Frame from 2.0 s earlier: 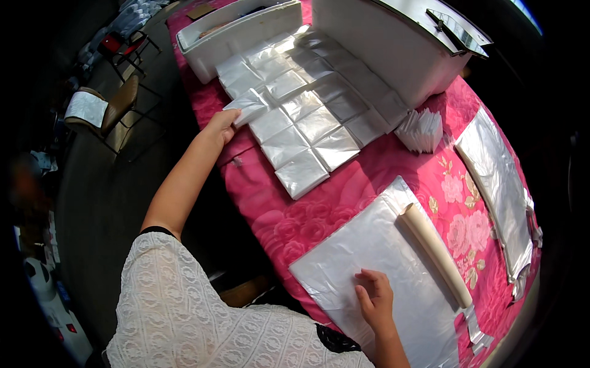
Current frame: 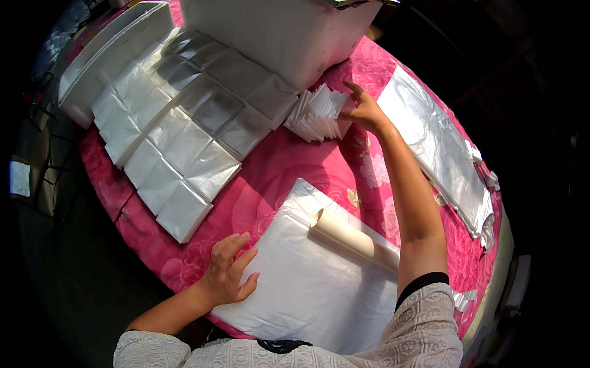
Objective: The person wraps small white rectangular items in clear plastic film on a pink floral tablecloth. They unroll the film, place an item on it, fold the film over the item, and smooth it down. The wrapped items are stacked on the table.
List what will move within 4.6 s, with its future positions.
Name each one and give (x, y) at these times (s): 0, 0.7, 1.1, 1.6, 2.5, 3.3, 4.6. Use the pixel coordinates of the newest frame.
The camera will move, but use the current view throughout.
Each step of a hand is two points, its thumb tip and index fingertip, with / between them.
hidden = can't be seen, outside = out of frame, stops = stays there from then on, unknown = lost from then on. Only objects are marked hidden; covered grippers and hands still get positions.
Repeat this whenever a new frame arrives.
stack of folded white bags: (337, 112) (326, 214) (311, 294) (313, 300) (314, 304) (301, 321) (186, 125)
small folded white bag: hidden hidden (332, 111) (332, 111) (342, 121) (317, 323) hidden
left hand: (253, 274)/(253, 250) (269, 282)/(258, 245) (307, 309)/(296, 262) (300, 308)/(308, 281) (303, 315)/(311, 286) (289, 324)/(295, 313) (171, 134)/(176, 134)
right hand: (336, 117)/(344, 83) (329, 222)/(339, 208) (309, 298)/(315, 280) (362, 193)/(363, 164) (343, 126)/(347, 113) (342, 336)/(320, 296) (294, 330)/(295, 305)

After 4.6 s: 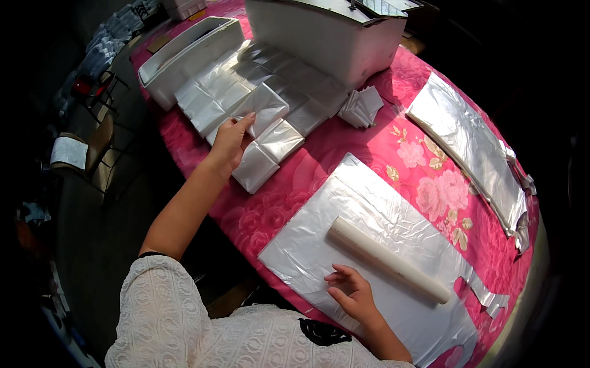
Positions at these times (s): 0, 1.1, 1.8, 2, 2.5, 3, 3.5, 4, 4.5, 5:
cream plastic tube: (394, 260) (394, 260) (400, 279) (409, 302) (412, 320) (412, 324) (419, 324) (405, 315) stops
stack of folded white bags: (262, 109) (251, 84) hidden hidden hidden hidden hidden hidden hidden hidden
thin translucent plastic bag: (373, 267) (373, 267) (373, 267) (373, 267) (373, 267) (387, 269) (423, 304) (362, 246) (366, 249) (378, 267)
left hand: (251, 113)/(254, 115) (255, 75)/(256, 88) (362, 305)/(386, 283) (383, 325)/(407, 298) (385, 345)/(413, 323) (385, 349)/(413, 329) (415, 336)/(416, 323) (327, 238)/(322, 241) (320, 204)/(333, 191) (387, 327)/(412, 304)
right hand: (328, 291)/(333, 266) (323, 293)/(325, 273) (384, 322)/(404, 307) (399, 325)/(416, 310) (459, 312)/(469, 301) (465, 347)/(470, 343) (396, 348)/(408, 343) (357, 361)/(365, 360) (365, 362)/(367, 359) (374, 361)/(382, 358)

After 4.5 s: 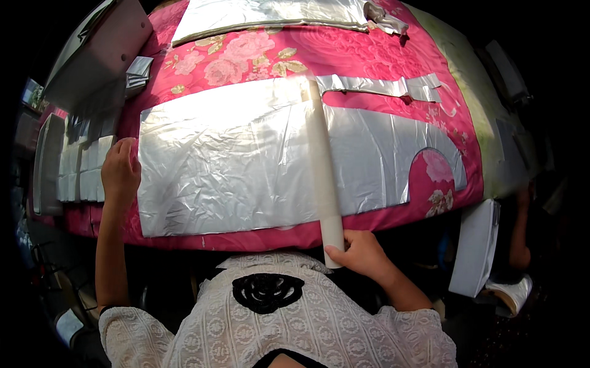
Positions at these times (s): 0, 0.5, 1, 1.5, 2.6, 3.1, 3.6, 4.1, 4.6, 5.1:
cream plastic tube: (324, 172) (322, 174) (258, 186) (171, 198) (182, 165) (205, 219) (207, 225) (235, 223) (236, 177) (240, 156)
thin translucent plastic bag: (235, 158) (229, 159) (218, 163) (171, 166) (182, 123) (210, 193) (217, 177) (266, 151) (253, 149) (239, 158)
left hand: (140, 161)/(137, 145) (310, 199)/(306, 158) (184, 211)/(175, 184) (164, 260)/(153, 242) (174, 230)/(192, 219) (193, 266)/(212, 260) (192, 280)/(214, 272) (185, 266)/(189, 245) (253, 248)/(254, 205) (271, 256)/(269, 217)
right hand: (327, 250)/(335, 244) (333, 242)/(347, 231) (237, 257)/(217, 234) (169, 215)/(154, 197) (151, 181)/(165, 164) (229, 93)/(233, 97) (245, 104)/(249, 109) (284, 74)/(286, 76) (255, 81)/(259, 80) (257, 161)/(241, 142)

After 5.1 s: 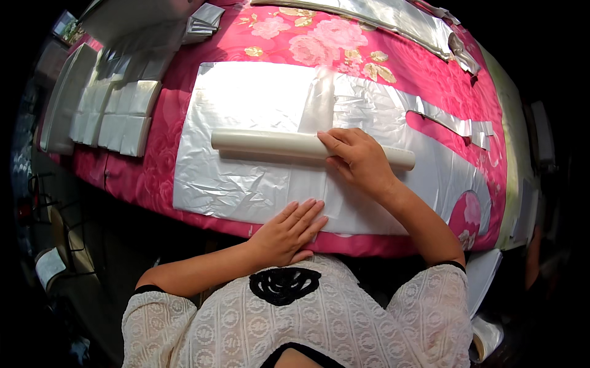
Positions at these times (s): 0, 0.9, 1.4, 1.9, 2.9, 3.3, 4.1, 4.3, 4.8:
cream plastic tube: (313, 146) (344, 79) stops
thin translucent plastic bag: (313, 149) (313, 157) (321, 161) (317, 132) (316, 169) (315, 150) (315, 151) (312, 149) (253, 229)
left hand: (313, 255)/(323, 217) (297, 240)/(313, 187) (303, 178)/(293, 129) (316, 192)/(314, 150) (294, 197)/(308, 173) (301, 156)/(284, 123) (315, 182)/(298, 133) (265, 222)/(271, 217) (238, 235)/(237, 226)
right hand: (331, 157)/(322, 133) (325, 187)/(310, 173) (330, 155)/(326, 160) (326, 154)/(334, 146) (332, 186)/(324, 179) (323, 152)/(331, 169) (330, 160)/(337, 138) (284, 160)/(290, 123) (264, 219)/(263, 211)

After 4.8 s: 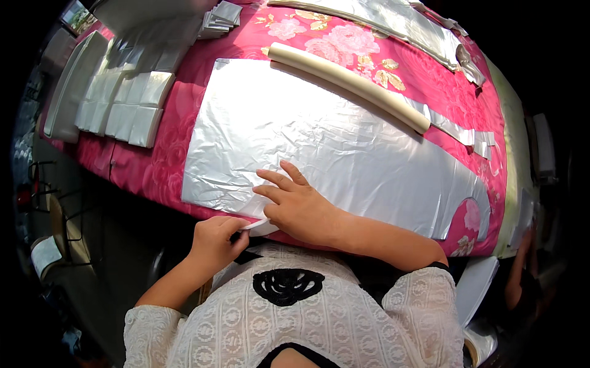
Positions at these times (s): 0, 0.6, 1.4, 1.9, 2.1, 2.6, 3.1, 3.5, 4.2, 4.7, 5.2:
cream plastic tube: (355, 83) (355, 83) (376, 167) (392, 184) (399, 183) (390, 187) (397, 191) (401, 191) (409, 192) stops
thin translucent plastic bag: (262, 226) (338, 48) stops
thin translucent plastic bag: (327, 152) (327, 152) (327, 152) (347, 161) (378, 171) (307, 150) (341, 153) (341, 153) (338, 150) (362, 151) (318, 134)
left hand: (245, 232)/(245, 223) (259, 217)/(259, 189) (378, 218)/(387, 172) (396, 230)/(406, 196) (412, 217)/(412, 195) (247, 146)/(247, 150) (316, 152)/(339, 131) (371, 208)/(380, 172) (366, 211)/(377, 173) (368, 212)/(377, 174) (379, 205)/(385, 175)
right hand: (273, 217)/(272, 209) (344, 57)/(357, 67) (426, 192)/(430, 174) (475, 197)/(478, 199) (427, 205)/(433, 203) (365, 259)/(378, 257) (372, 263)/(377, 261) (375, 256)/(383, 257) (468, 113)/(457, 105) (492, 99)/(480, 81) (166, 205)/(166, 141)

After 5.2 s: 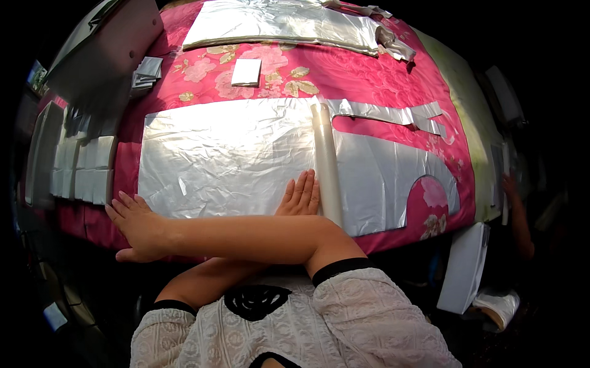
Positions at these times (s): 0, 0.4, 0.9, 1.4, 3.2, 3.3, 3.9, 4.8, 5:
cream plastic tube: (331, 189) (327, 195) (208, 220) (163, 212) (204, 200) (204, 211) (212, 235) (244, 208) (246, 200)
thin translucent plastic bag: (240, 161) (240, 174) (196, 185) (175, 167) (218, 176) (216, 193) (227, 203) (259, 176) (261, 171)
left hand: (319, 210)/(316, 180) (271, 237)/(270, 195) (169, 252)/(154, 224) (176, 274)/(161, 259) (186, 252)/(204, 252) (187, 257)/(205, 256) (199, 288)/(213, 278) (216, 233)/(216, 211) (255, 266)/(260, 228)
right hand: (125, 253)/(115, 200) (332, 214)/(325, 186) (185, 300)/(170, 289) (151, 227)/(143, 210) (192, 164)/(203, 157) (200, 152)/(210, 146) (242, 135)/(247, 140) (252, 104)/(254, 104) (250, 106)/(253, 105)

